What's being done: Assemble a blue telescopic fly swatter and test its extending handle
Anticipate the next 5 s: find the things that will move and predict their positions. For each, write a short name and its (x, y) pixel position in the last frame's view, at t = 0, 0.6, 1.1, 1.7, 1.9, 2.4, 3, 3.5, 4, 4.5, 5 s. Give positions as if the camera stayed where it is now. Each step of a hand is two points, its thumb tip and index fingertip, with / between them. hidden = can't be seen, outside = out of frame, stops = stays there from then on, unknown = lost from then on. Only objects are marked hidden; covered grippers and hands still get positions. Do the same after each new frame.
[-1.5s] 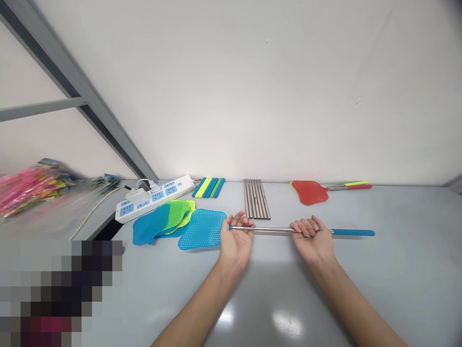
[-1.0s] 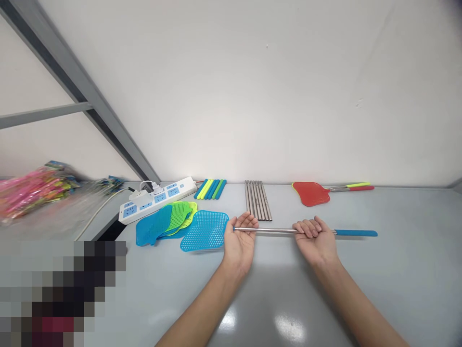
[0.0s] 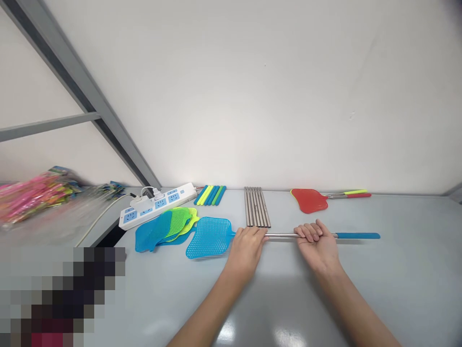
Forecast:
blue telescopic fly swatter: (280, 236) (284, 244) (277, 248) (280, 239) (284, 238) (295, 231) (292, 237) (294, 245) (290, 246) (287, 247) (283, 250)
left hand: (268, 238)/(273, 233) (277, 247)/(280, 255) (276, 249)/(280, 258) (278, 246)/(282, 234) (277, 245)/(283, 234) (272, 240)/(277, 221) (274, 244)/(268, 256) (280, 255)/(279, 267) (277, 254)/(276, 266) (277, 252)/(271, 267) (275, 252)/(270, 266)
right hand: (315, 221)/(322, 235) (321, 223)/(326, 243) (309, 226)/(314, 248) (315, 221)/(321, 241) (319, 219)/(325, 239) (332, 213)/(336, 232) (333, 211)/(336, 224) (334, 213)/(336, 232) (329, 215)/(331, 236) (323, 219)/(326, 239) (312, 222)/(316, 242)

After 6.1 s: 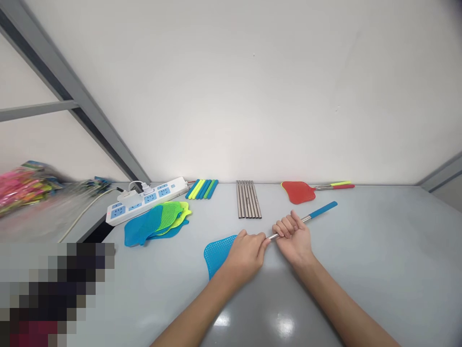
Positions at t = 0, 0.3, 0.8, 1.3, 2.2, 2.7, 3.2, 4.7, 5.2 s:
blue telescopic fly swatter: (272, 236) (271, 236) (270, 235) (269, 230) (272, 229) (277, 230) (279, 231) (288, 228) (292, 229)
left hand: (268, 240)/(263, 253) (267, 239)/(264, 248) (267, 238)/(260, 249) (260, 235)/(257, 238) (254, 235)/(257, 236) (257, 236)/(257, 241) (259, 237)/(257, 241) (247, 221)/(234, 205) (248, 224)/(236, 209)
right hand: (293, 212)/(297, 231) (292, 212)/(297, 231) (288, 214)/(295, 230) (288, 215)/(294, 228) (291, 214)/(298, 225) (300, 209)/(305, 221) (303, 211)/(309, 225) (311, 216)/(315, 229) (314, 216)/(317, 231)

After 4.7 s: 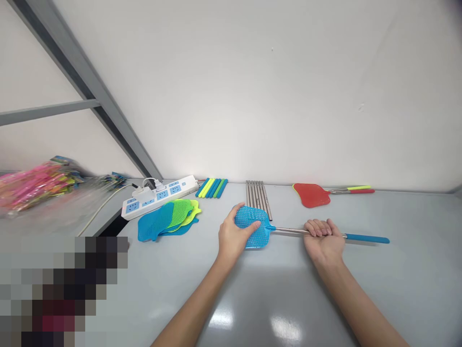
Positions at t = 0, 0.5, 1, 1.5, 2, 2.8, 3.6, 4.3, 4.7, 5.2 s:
left hand: (258, 223)/(244, 205) (259, 225)/(246, 209) (260, 226)/(247, 211) (263, 227)/(249, 212) (264, 227)/(251, 212) (257, 218)/(249, 203) (251, 215)/(245, 201) (257, 220)/(252, 210) (258, 222)/(253, 214) (261, 224)/(254, 215)
right hand: (327, 221)/(331, 235) (330, 221)/(333, 236) (331, 221)/(333, 238) (329, 222)/(331, 239) (329, 220)/(332, 238) (328, 217)/(333, 228) (334, 217)/(336, 220) (342, 222)/(346, 236) (342, 222)/(347, 237) (339, 223)/(342, 238)

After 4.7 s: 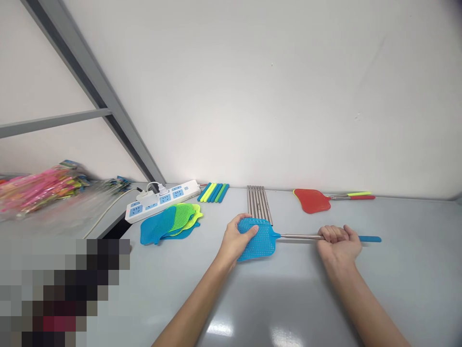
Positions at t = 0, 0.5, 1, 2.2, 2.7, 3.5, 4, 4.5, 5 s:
left hand: (259, 226)/(254, 218) (262, 228)/(255, 220) (262, 229)/(255, 222) (264, 229)/(257, 222) (267, 231)/(259, 224) (269, 235)/(262, 226) stops
right hand: (343, 228)/(348, 243) (340, 229)/(343, 244) (339, 229)/(342, 244) (338, 228)/(339, 245) (335, 229)/(337, 245) (332, 228)/(334, 245) (330, 229)/(332, 246) (328, 229)/(329, 247) (326, 230)/(327, 248)

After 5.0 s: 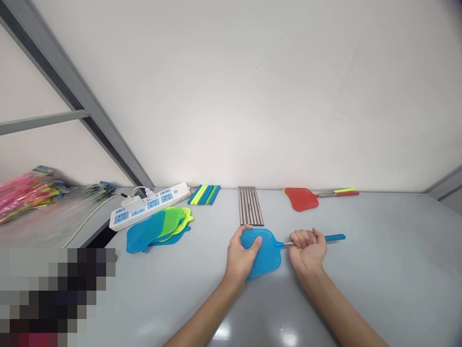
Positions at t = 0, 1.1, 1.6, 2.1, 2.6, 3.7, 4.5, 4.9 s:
left hand: (260, 238)/(254, 229) (255, 232)/(242, 223) (254, 231)/(242, 223) (255, 231)/(241, 224) (254, 231)/(240, 225) (253, 232)/(239, 224) (251, 231)/(241, 221) (250, 228)/(239, 215)
right hand: (313, 228)/(315, 245) (307, 227)/(310, 238) stops

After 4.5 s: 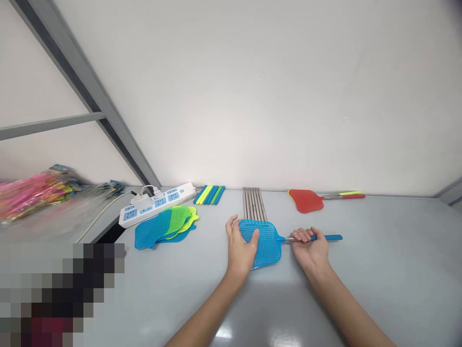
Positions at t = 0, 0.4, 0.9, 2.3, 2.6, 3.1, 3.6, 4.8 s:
blue telescopic fly swatter: (288, 240) (288, 239) (288, 239) (284, 237) (279, 233) (278, 224) (317, 218) (319, 200)
left hand: (256, 230)/(246, 221) (255, 227)/(243, 215) (255, 228)/(245, 215) (252, 228)/(245, 218) (251, 227)/(244, 218) (250, 225)/(241, 214) (269, 240)/(262, 223) (297, 285)/(302, 271)
right hand: (309, 227)/(313, 238) (309, 227)/(313, 237) (309, 226)/(314, 237) (307, 225)/(313, 234) (290, 224)/(291, 224) (284, 220)/(281, 219) (316, 213)/(318, 217) unknown

